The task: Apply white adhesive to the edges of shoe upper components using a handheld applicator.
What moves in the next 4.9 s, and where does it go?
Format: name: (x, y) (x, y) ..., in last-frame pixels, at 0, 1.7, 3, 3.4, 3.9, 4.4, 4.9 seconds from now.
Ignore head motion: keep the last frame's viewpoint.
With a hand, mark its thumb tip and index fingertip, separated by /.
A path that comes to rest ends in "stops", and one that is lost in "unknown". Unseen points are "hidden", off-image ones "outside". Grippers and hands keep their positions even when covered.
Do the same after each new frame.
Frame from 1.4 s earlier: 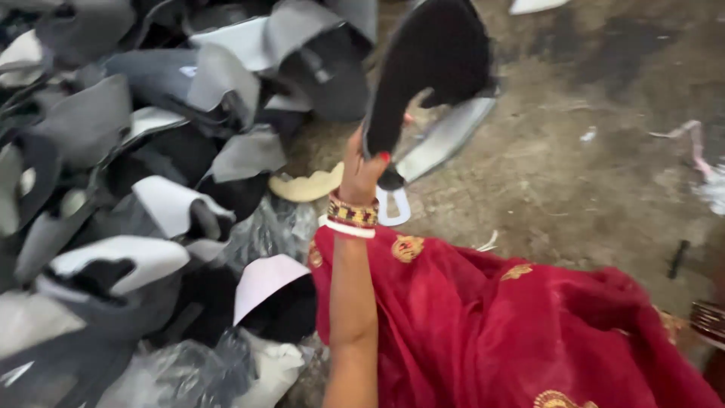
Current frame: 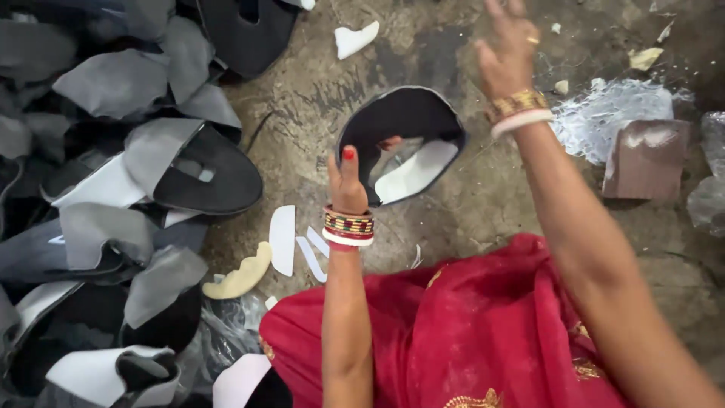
rectangular adhesive applicator block: (647, 160) hidden (429, 133) (432, 137) (389, 128) (392, 137) (431, 119)
blue-grey shoe upper with white logo: (401, 145) (454, 85) (436, 112) (412, 121) (377, 124) (394, 118) (440, 109)
left hand: (348, 153)/(344, 142) (408, 95)/(417, 84) (411, 130)/(401, 106) (375, 158)/(367, 138) (364, 156)/(358, 151) (375, 153)/(365, 149) (412, 159)/(398, 127)

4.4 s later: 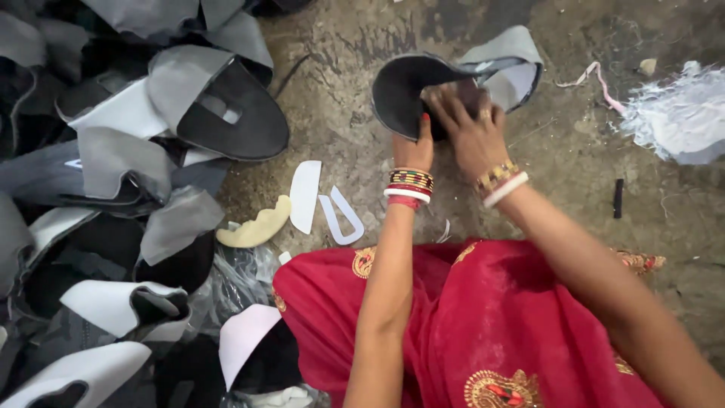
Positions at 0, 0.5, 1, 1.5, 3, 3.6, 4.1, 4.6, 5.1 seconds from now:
rectangular adhesive applicator block: (453, 100) (502, 88) (482, 111) (510, 95) (478, 126) outside (483, 75) (474, 84) (510, 111)
blue-grey shoe upper with white logo: (453, 82) (523, 75) (537, 55) (547, 48) (505, 96) (464, 107) (441, 133) (435, 134) (451, 126)
left hand: (427, 116)/(415, 110) (476, 126)/(471, 87) (510, 62)/(524, 20) (531, 25)/outside (465, 104)/(467, 83) (410, 163)/(401, 144) (471, 177)/(467, 136) (480, 176)/(470, 146) (458, 166)/(459, 140)
right hand: (458, 133)/(435, 99) (486, 121)/(485, 79) (472, 151)/(457, 129) (497, 132)/(481, 102) (473, 165)/(456, 136) outside (516, 62)/(493, 61) (474, 126)/(456, 93) (503, 148)/(479, 122)

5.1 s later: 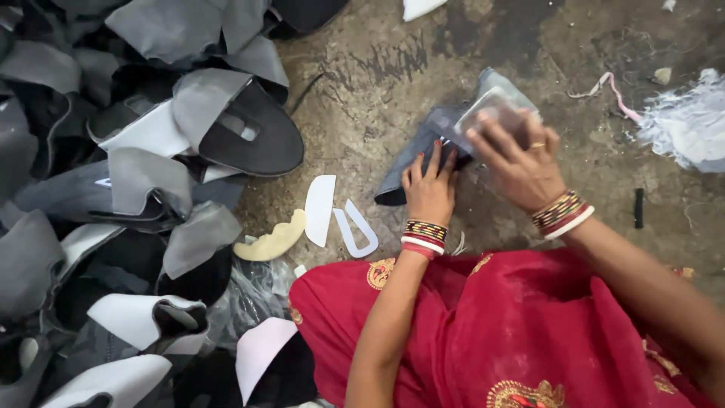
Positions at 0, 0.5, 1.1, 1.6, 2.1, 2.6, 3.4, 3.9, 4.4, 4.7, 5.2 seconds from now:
rectangular adhesive applicator block: (496, 122) (510, 65) (635, 70) (492, 63) (452, 106) (459, 121) hidden hidden outside outside (648, 137)
blue-grey shoe upper with white logo: (444, 138) (457, 132) (445, 131) (449, 147) (458, 151) (454, 152) hidden hidden hidden hidden hidden
grey shoe upper with black lining: (238, 122) (238, 122) (238, 122) (238, 122) (238, 122) (238, 122) (238, 122) (264, 130) (325, 142) (309, 129) (369, 116)
left hand: (453, 177)/(452, 152) (456, 182)/(447, 155) (430, 149)/(428, 139) (425, 149)/(420, 132) (430, 175)/(439, 142) (438, 174)/(433, 146) (506, 58)/(502, 26) (250, 134)/(212, 102) (303, 144)/(272, 145) (289, 144)/(258, 138) (399, 120)/(367, 119)
right hand: (493, 158)/(466, 135) (515, 90)/(507, 56) (649, 89)/(670, 32) (483, 111)/(469, 78) (456, 137)/(428, 117) (478, 165)/(441, 144) unknown

